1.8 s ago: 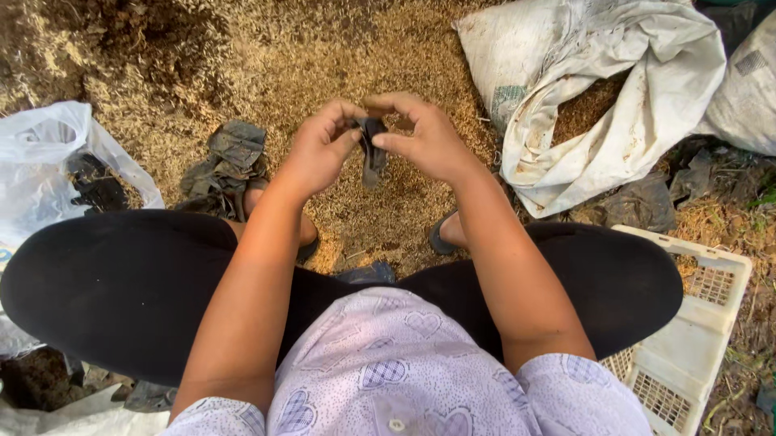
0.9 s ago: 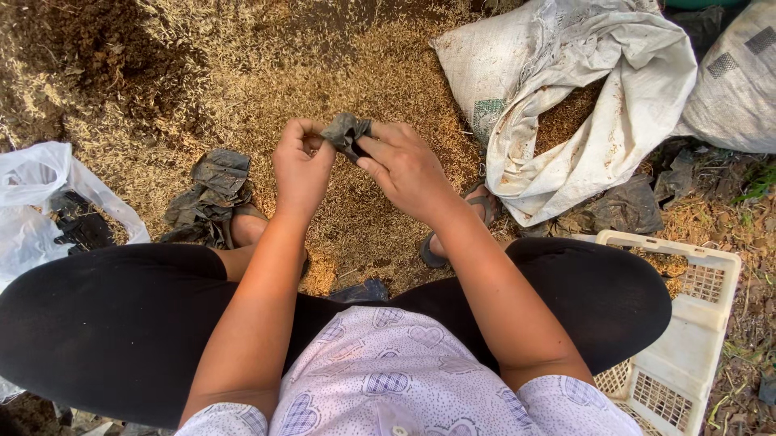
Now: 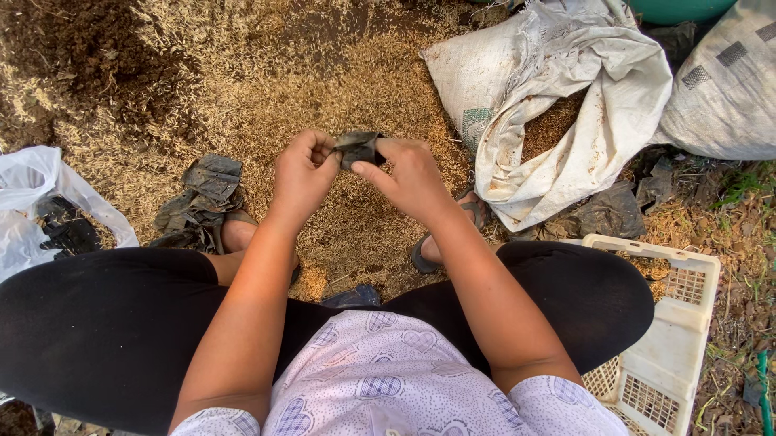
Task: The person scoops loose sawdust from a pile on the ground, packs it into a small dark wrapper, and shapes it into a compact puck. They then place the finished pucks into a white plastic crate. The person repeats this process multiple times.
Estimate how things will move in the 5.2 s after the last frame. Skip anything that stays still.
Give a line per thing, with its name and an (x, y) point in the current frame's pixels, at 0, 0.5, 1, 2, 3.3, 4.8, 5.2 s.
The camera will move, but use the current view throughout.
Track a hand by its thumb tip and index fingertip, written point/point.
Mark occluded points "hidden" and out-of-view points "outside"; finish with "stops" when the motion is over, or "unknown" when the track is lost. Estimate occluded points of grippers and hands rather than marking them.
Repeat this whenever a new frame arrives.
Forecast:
small dark wrapper: (359, 149) (358, 137) (364, 141) (369, 136) (318, 140) (314, 149) (320, 153)
left hand: (338, 155)/(335, 149) (336, 148)/(329, 142) (337, 142)/(336, 142) (339, 150)/(329, 131) (305, 147)/(292, 140) (302, 166)/(310, 157) (310, 166)/(309, 156)
right hand: (356, 170)/(366, 162) (358, 156)/(361, 161) (353, 165)/(353, 155) (380, 150)/(367, 138) (346, 118)/(344, 120) (373, 142)/(378, 134) (342, 162)/(339, 150)

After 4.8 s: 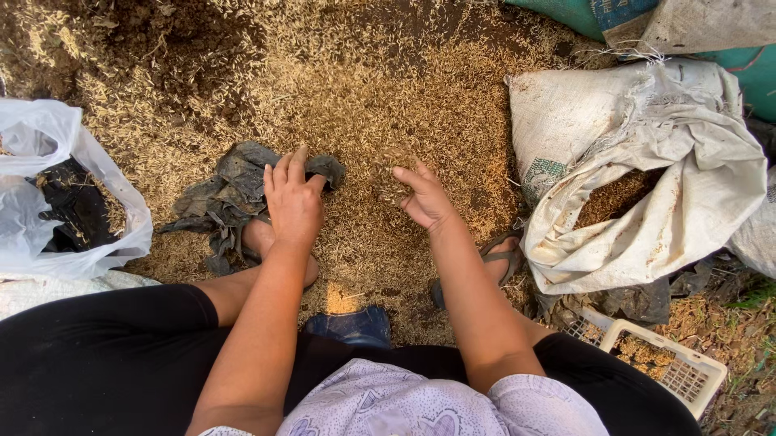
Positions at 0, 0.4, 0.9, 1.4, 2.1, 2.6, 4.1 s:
small dark wrapper: (324, 172) (329, 174) (339, 171) (278, 148) (359, 187) (319, 164) (359, 193)
left hand: (308, 191)/(318, 182) (316, 188)/(317, 178) (326, 192)/(324, 166) (266, 160)/(255, 135) (346, 200)/(346, 176) (305, 175)/(302, 152) (347, 198)/(356, 177)
right hand: (394, 169)/(399, 153) (357, 193)/(353, 171) (354, 198)/(351, 167) (301, 199)/(302, 157) (398, 197)/(398, 158) (356, 197)/(348, 166) (361, 203)/(363, 207)

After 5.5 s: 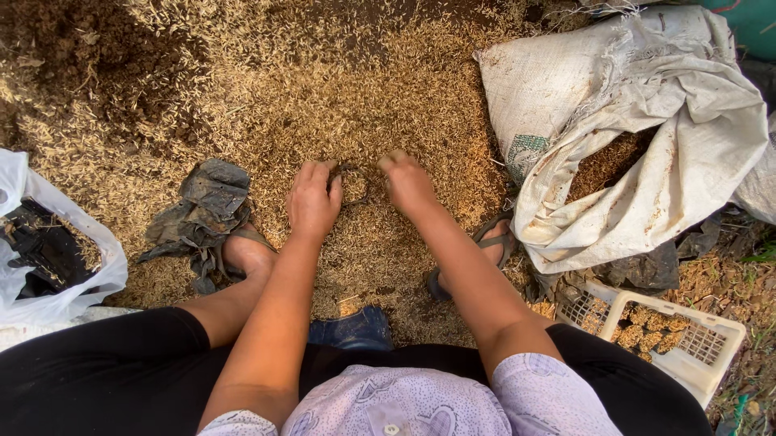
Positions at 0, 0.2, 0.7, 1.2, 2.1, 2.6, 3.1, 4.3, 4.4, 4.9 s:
left hand: (335, 177)/(331, 165) (340, 172)/(341, 167) (341, 173)/(339, 171) (334, 186)/(326, 169) (357, 170)/(356, 169) (340, 176)/(333, 167) (357, 174)/(358, 170) (331, 175)/(332, 160) (332, 175)/(332, 160) (337, 178)/(335, 163)
right hand: (385, 181)/(376, 161) (378, 175)/(383, 163) (352, 195)/(349, 189) (362, 200)/(340, 188) (359, 190)/(359, 187) (360, 193)/(371, 176) (363, 199)/(361, 183) (351, 185)/(347, 182) (345, 185)/(342, 189) (354, 176)/(356, 179)

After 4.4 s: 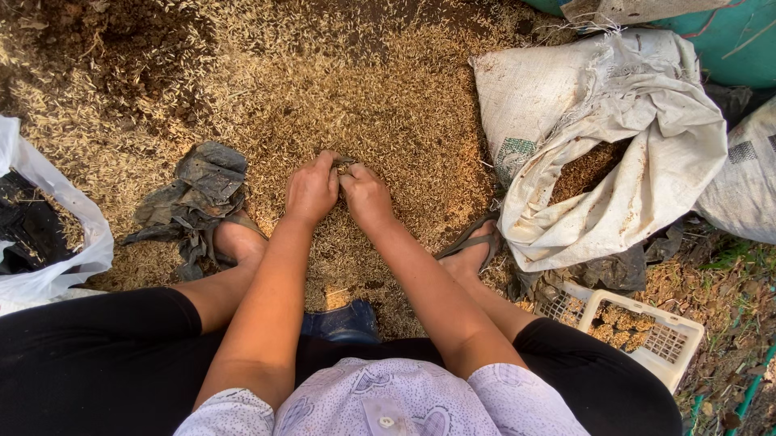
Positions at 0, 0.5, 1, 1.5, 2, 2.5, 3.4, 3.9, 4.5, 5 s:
small dark wrapper: (342, 172) (348, 180) (706, 172) (680, 367) (637, 337) (635, 337) (620, 322) (603, 329) stops
left hand: (334, 170)/(335, 157) (339, 174)/(337, 160) (315, 177)/(298, 155) (335, 151)/(312, 129) (383, 178)/(360, 155) (381, 184)/(358, 159) (359, 191)/(345, 168) (314, 183)/(307, 166) (183, 140)/(167, 133) (303, 102)/(295, 87)
right hand: (346, 181)/(343, 184) (354, 173)/(356, 177) (702, 146)/(701, 136) (665, 374)/(654, 366) (623, 344)/(612, 342) (619, 345)/(610, 345) (619, 315)/(612, 331) (622, 351)/(599, 341) (694, 277)/(717, 265) (711, 397)/(718, 394)

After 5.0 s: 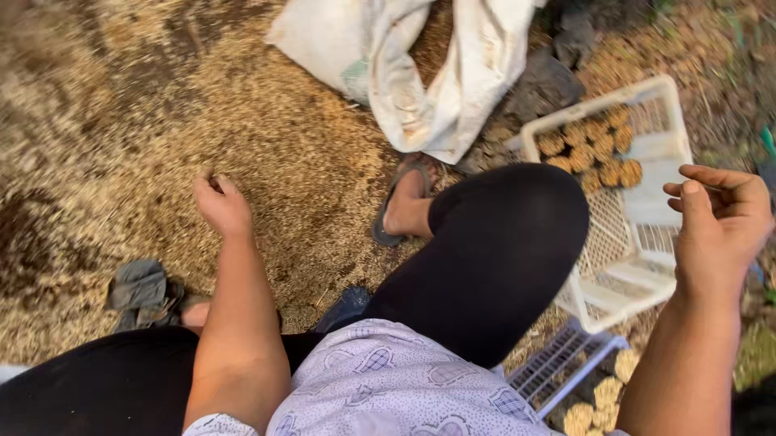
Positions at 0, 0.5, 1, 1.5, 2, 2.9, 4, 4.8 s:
small dark wrapper: (628, 173) (628, 173) (628, 173) (628, 173) (628, 173) (628, 173) (632, 177) (651, 176)
filled sawdust puck: (592, 180) (592, 180) (592, 180) (598, 198) (600, 195) (610, 189) (625, 184) (640, 180)
filled sawdust puck: (610, 173) (610, 173) (610, 173) (610, 173) (619, 193) (623, 184) (631, 174) (631, 174)
filled sawdust puck: (605, 191) (605, 191) (591, 202) (598, 198) (591, 198) hidden hidden hidden
left hand: (221, 170)/(212, 164) (529, 154)/(538, 148) (595, 214)/(615, 210) (582, 209)/(590, 206) (586, 204)/(606, 198) (605, 201)/(629, 188) (596, 204)/(615, 191) (622, 194)/(635, 184)
right hand: (691, 183)/(697, 176) (614, 235)/(610, 230) (583, 216)/(579, 212) (613, 208)/(608, 204) (623, 203)/(604, 206) (614, 189)/(603, 204) (640, 179)/(634, 183) (626, 184)/(630, 182)

